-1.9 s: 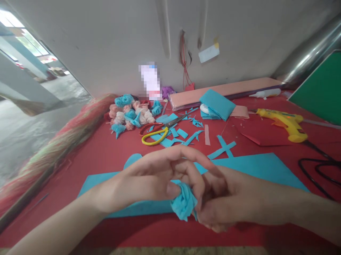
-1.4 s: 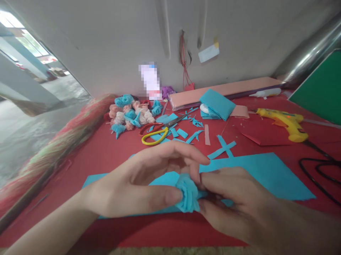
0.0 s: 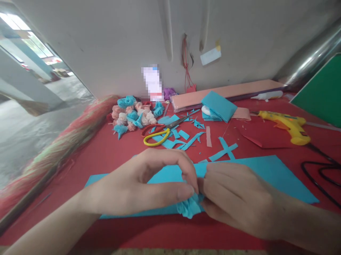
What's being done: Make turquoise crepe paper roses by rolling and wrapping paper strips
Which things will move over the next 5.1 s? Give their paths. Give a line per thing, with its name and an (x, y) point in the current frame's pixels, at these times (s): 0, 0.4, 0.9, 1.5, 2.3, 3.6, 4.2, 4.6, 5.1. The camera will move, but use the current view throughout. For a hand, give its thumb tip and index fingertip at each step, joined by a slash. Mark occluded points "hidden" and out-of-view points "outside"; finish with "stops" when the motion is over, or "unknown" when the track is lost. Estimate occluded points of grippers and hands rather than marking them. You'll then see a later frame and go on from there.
turquoise crepe paper rose on wire stem: (190, 205) (195, 189) (214, 157) (226, 183) (201, 137) (187, 153) (187, 152) (212, 172) (225, 178)
turquoise crepe paper petal: (132, 162) (132, 162) (132, 162) (132, 162) (132, 162) (132, 164) (105, 156) (170, 166) (195, 137)
left hand: (202, 196)/(196, 199) (200, 215)/(199, 190) (181, 141)/(187, 147) (190, 169)/(202, 175) (161, 125)/(168, 126) (126, 164)/(129, 163) (111, 147)/(111, 140) (161, 162)/(167, 166) (190, 149)/(200, 139)
right hand: (204, 192)/(207, 206) (211, 189)/(206, 201) (213, 159)/(210, 176) (212, 179)/(204, 187) (199, 142)/(204, 168) (188, 156)/(193, 174) (187, 156)/(192, 174) (220, 181)/(215, 209) unknown

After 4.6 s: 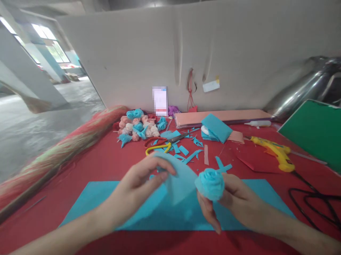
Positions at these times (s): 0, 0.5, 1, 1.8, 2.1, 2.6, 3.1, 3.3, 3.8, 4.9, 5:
turquoise crepe paper rose on wire stem: (210, 184) (220, 189) (205, 198) (200, 192) (200, 188) (216, 192) (217, 188) (232, 168) (224, 163) (208, 190) (207, 190)
turquoise crepe paper petal: (177, 177) (204, 156) (212, 178) (205, 170) (201, 169) (197, 169) (186, 170) (182, 163) (191, 159) (206, 177) (207, 178)
left hand: (168, 173)/(173, 177) (195, 165)/(202, 158) (218, 216)/(213, 212) (209, 195)/(208, 192) (208, 187)/(209, 188) (211, 191)/(215, 183) (210, 186)/(211, 187) (190, 163)/(197, 163) (198, 167)/(200, 153) (198, 183)/(201, 208) (196, 182)/(199, 209)
right hand: (216, 189)/(211, 217) (222, 190)/(223, 223) (208, 206)/(207, 230) (211, 191)/(202, 209) (208, 188)/(195, 189) (218, 197)/(190, 189) (203, 195)/(187, 199) (215, 173)/(202, 175) (211, 168)/(199, 173) (206, 182)/(202, 192) (205, 180)/(199, 184)

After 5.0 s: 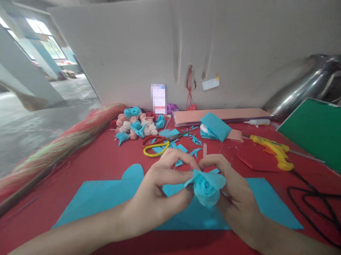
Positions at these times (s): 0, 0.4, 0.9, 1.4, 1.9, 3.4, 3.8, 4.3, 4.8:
turquoise crepe paper rose on wire stem: (206, 190) (205, 188) (204, 187) (203, 179) (194, 164) (195, 162) (195, 162) (192, 163) (194, 166)
turquoise crepe paper petal: (207, 178) (205, 176) (203, 173) (203, 164) (197, 166) (201, 179) (201, 179) (199, 175) (201, 176)
left hand: (194, 182)/(197, 210) (189, 180)/(196, 202) (191, 178)/(189, 201) (195, 179)/(198, 197) (197, 171)/(202, 178) (196, 173)/(198, 181) (197, 174)/(196, 185) (194, 174)/(189, 178) (195, 175)/(193, 179)
right hand: (204, 179)/(198, 184) (199, 179)/(196, 187) (202, 178)/(205, 158) (198, 179)/(199, 186) (190, 177)/(189, 174) (194, 176)/(189, 182) (195, 174)/(193, 186) (189, 184)/(187, 180) (195, 181)/(193, 187)

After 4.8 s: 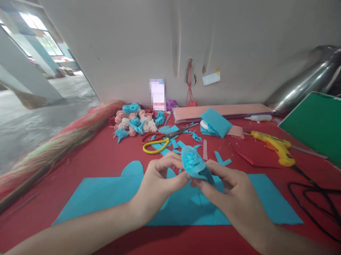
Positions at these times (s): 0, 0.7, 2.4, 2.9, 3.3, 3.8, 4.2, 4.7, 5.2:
turquoise crepe paper rose on wire stem: (193, 162) (196, 160) (194, 172) (193, 176) (198, 179) (214, 209) (207, 228) (194, 227) (188, 222)
turquoise crepe paper petal: (201, 172) (203, 169) (202, 184) (196, 186) (195, 190) (202, 190) (201, 203) (200, 211) (199, 209)
left hand: (194, 172)/(192, 175) (194, 170)/(189, 155) unknown
right hand: (195, 178)/(193, 184) (196, 174)/(196, 185) (198, 188)/(202, 205) (197, 190)/(199, 201) (203, 195)/(198, 204) (202, 196)/(203, 211) (207, 194)/(202, 209) (210, 194)/(203, 211) (207, 196)/(204, 212)

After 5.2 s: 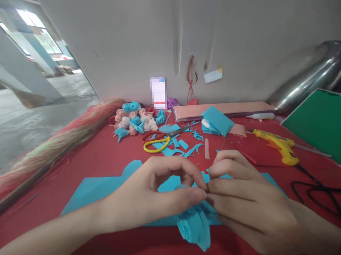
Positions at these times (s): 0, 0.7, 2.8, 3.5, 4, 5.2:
turquoise crepe paper rose on wire stem: (194, 225) (188, 212) (185, 210) (187, 218) (189, 223) (203, 166)
turquoise crepe paper petal: (205, 211) (200, 203) (198, 202) (199, 208) (202, 212) (202, 181)
left hand: (205, 198)/(203, 197) (196, 197)/(198, 196) (190, 179)/(199, 189) (201, 194)/(193, 203) (202, 210)/(200, 223) (181, 171)/(187, 178)
right hand: (213, 198)/(210, 214) (208, 196)/(222, 223) (202, 207)/(212, 225) (207, 207)/(221, 226) (204, 209)/(209, 228) (209, 185)/(209, 196)

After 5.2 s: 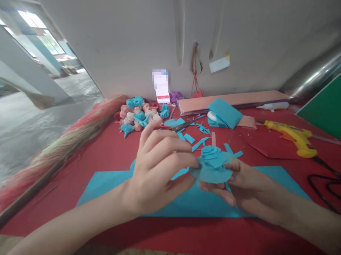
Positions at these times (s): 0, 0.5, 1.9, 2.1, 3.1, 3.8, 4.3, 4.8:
turquoise crepe paper rose on wire stem: (213, 158) (209, 163) (204, 167) (204, 167) (223, 227) (220, 225) (210, 218) (211, 228)
turquoise crepe paper petal: (212, 174) (209, 182) (207, 181) (207, 182) (229, 201) (224, 201) (219, 196) (223, 210)
left hand: (190, 164)/(196, 170) (201, 175)/(188, 181) (187, 168)/(192, 174) (186, 167)/(190, 173) (224, 200)/(215, 206) (218, 189)/(210, 213) (216, 179)/(210, 199) (220, 198)/(217, 214)
right hand: (221, 177)/(220, 188) (222, 185)/(216, 193) (208, 187)/(206, 190) (208, 185)/(207, 189) (225, 191)/(216, 199) (229, 191)/(222, 206) (228, 191)/(237, 219) (223, 197)/(234, 222)

